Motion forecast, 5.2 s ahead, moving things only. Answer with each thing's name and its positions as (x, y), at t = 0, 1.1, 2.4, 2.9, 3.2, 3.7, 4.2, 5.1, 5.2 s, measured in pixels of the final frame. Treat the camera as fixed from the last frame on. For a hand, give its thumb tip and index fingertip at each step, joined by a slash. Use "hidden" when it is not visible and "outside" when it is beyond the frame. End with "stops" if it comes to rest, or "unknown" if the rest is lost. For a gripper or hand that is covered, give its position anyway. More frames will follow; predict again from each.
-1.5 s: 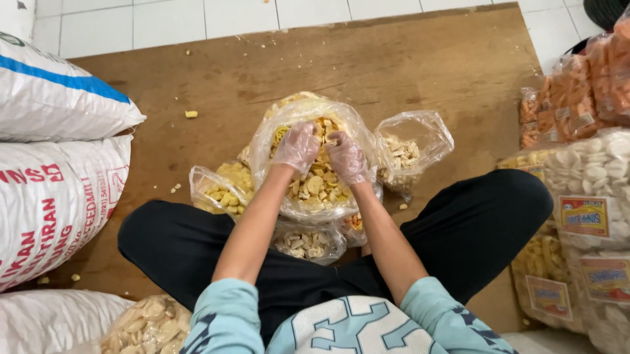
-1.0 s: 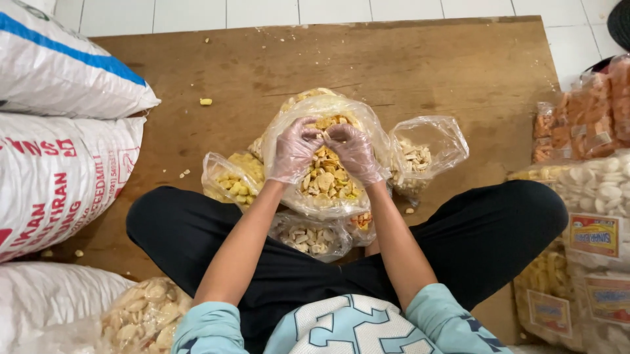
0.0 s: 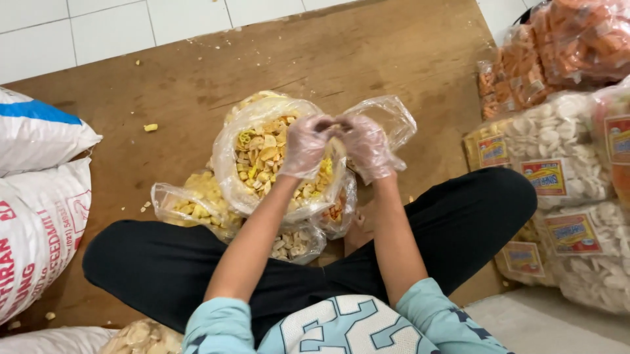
left hand: (345, 134)/(339, 127) (289, 172)/(283, 173) (240, 150)/(258, 149) (258, 149)/(260, 147) (260, 150)/(257, 150) (242, 152)/(255, 156) (262, 157)/(260, 157) (273, 158)/(261, 150) (273, 159)/(261, 149)
right hand: (325, 135)/(327, 124) (295, 173)/(303, 176) (303, 136)/(285, 146) (292, 132)/(275, 140) (294, 134)/(282, 142) (273, 125)/(294, 139) (294, 133)/(283, 136) (260, 145)/(274, 137) (259, 142)/(269, 139)

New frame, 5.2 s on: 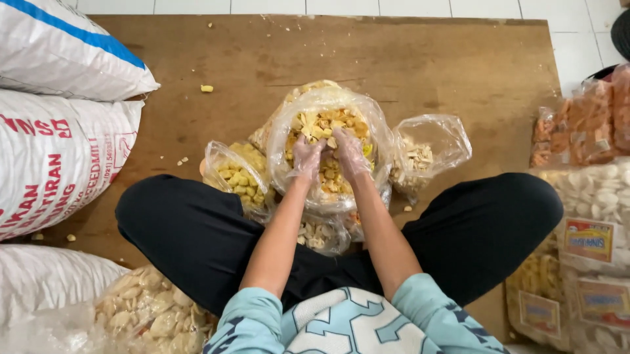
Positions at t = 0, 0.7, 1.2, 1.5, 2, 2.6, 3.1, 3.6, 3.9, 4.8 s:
left hand: (323, 147)/(314, 135) (302, 137)/(296, 132) (309, 155)/(312, 153) (319, 150)/(317, 149) (323, 137)/(322, 138) (326, 149)/(326, 148) (325, 143)/(324, 143) (288, 138)/(289, 141) (241, 169)/(233, 167) (255, 157)/(260, 149)
right hand: (322, 126)/(328, 126) (335, 143)/(343, 128) (325, 148)/(333, 135) (330, 148)/(338, 145) (322, 146)/(320, 138) (332, 152)/(329, 149) (330, 141)/(333, 137) (292, 152)/(290, 139) (236, 189)/(237, 172) (299, 160)/(291, 150)

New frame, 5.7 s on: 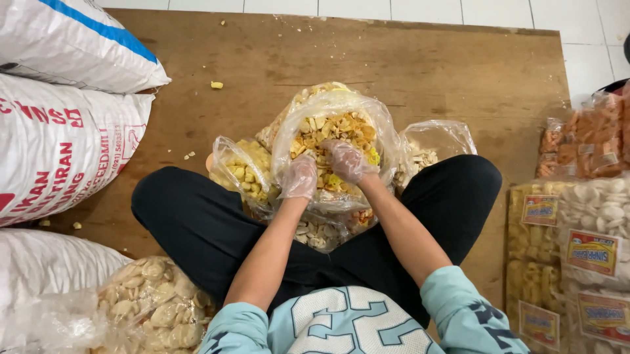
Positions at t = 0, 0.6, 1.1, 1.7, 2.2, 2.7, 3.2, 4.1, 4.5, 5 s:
left hand: (309, 171)/(306, 172) (316, 167)/(312, 166) (322, 172)/(318, 168) (318, 169)/(322, 163) (315, 156)/(316, 162) (319, 145)/(314, 142) (267, 166)/(258, 173) (221, 172)/(196, 161) (198, 173)/(188, 169) (178, 149)/(167, 135)
right hand: (326, 155)/(324, 143) (327, 156)/(322, 147) (332, 164)/(325, 152) (319, 170)/(323, 158) (323, 155)/(327, 151) (312, 151)/(316, 150) (264, 174)/(265, 170) (255, 187)/(247, 173) (253, 175)/(244, 172) (254, 133)/(241, 122)

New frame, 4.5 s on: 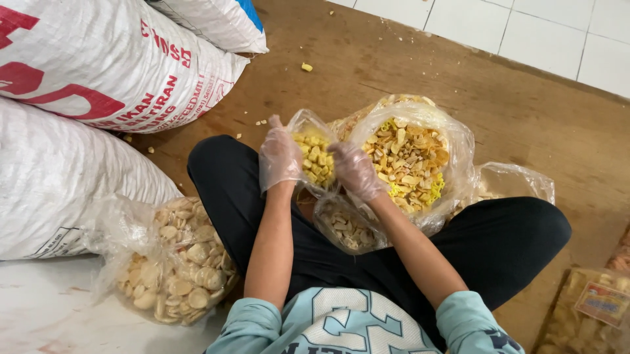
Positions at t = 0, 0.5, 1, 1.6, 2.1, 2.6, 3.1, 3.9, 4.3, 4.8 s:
small clear bag of yellow crackers: (312, 154) (314, 143) (316, 134) (321, 132) stops
left hand: (284, 136)/(276, 130) (275, 109)/(271, 94) (290, 119)/(284, 109) (365, 124)/(361, 113) (411, 182)/(398, 158) (410, 170)/(389, 155) (418, 175)/(393, 172) (398, 154)/(387, 165) (382, 130)/(381, 138) (381, 131)/(390, 129)
right hand: (329, 155)/(322, 150) (345, 116)/(338, 103) (337, 108)/(332, 101) (425, 162)/(421, 162) (421, 180)/(433, 180) (418, 179)/(424, 191) (428, 178)/(413, 200) (449, 173)/(406, 179) (467, 157)/(428, 146) (468, 155)/(434, 141)

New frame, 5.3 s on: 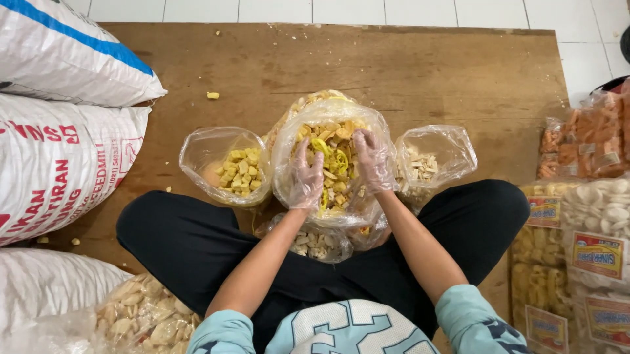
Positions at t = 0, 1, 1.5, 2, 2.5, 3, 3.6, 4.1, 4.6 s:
large clear bag of mixed crackers: (332, 159) (330, 128) (327, 132) (330, 144) (337, 145) (334, 139) (332, 148) (333, 146) (343, 154)
left hand: (322, 155)/(310, 138) (329, 203)/(322, 207) (337, 194)/(328, 189) (300, 161)/(277, 129) (288, 147)/(276, 138) (301, 187)/(297, 189) (291, 179)/(273, 182) (300, 157)/(296, 116) (315, 129)/(322, 112)
right hand: (354, 134)/(352, 131) (375, 123)/(368, 120) (341, 151)/(342, 142) (374, 136)/(374, 134) (381, 123)/(382, 135) (365, 165)/(367, 160) (387, 144)/(394, 145) (351, 152)/(363, 141) (371, 155)/(371, 155)

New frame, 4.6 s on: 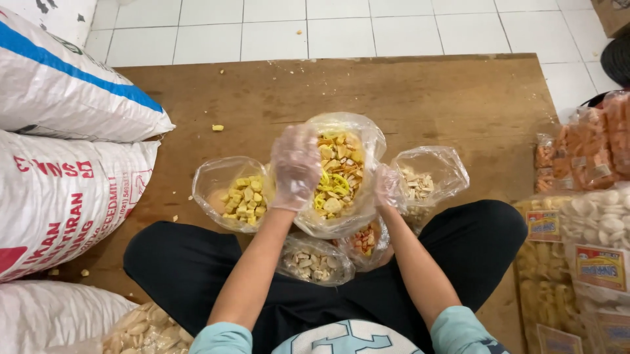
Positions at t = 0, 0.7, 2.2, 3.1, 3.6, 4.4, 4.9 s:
large clear bag of mixed crackers: (337, 174) (328, 175) (330, 173) (328, 168) stops
left hand: (307, 152)/(313, 136) (310, 143)/(313, 143) (301, 165)/(293, 132) (314, 188)/(273, 169) (291, 205)/(292, 204) (273, 152)/(267, 136) (325, 167)/(330, 167)
right hand: (365, 175)/(366, 175) (350, 153)/(369, 129) (356, 145)/(365, 135) (320, 222)/(323, 199) (308, 233)/(302, 223) (325, 230)/(311, 208) (353, 185)/(362, 182)

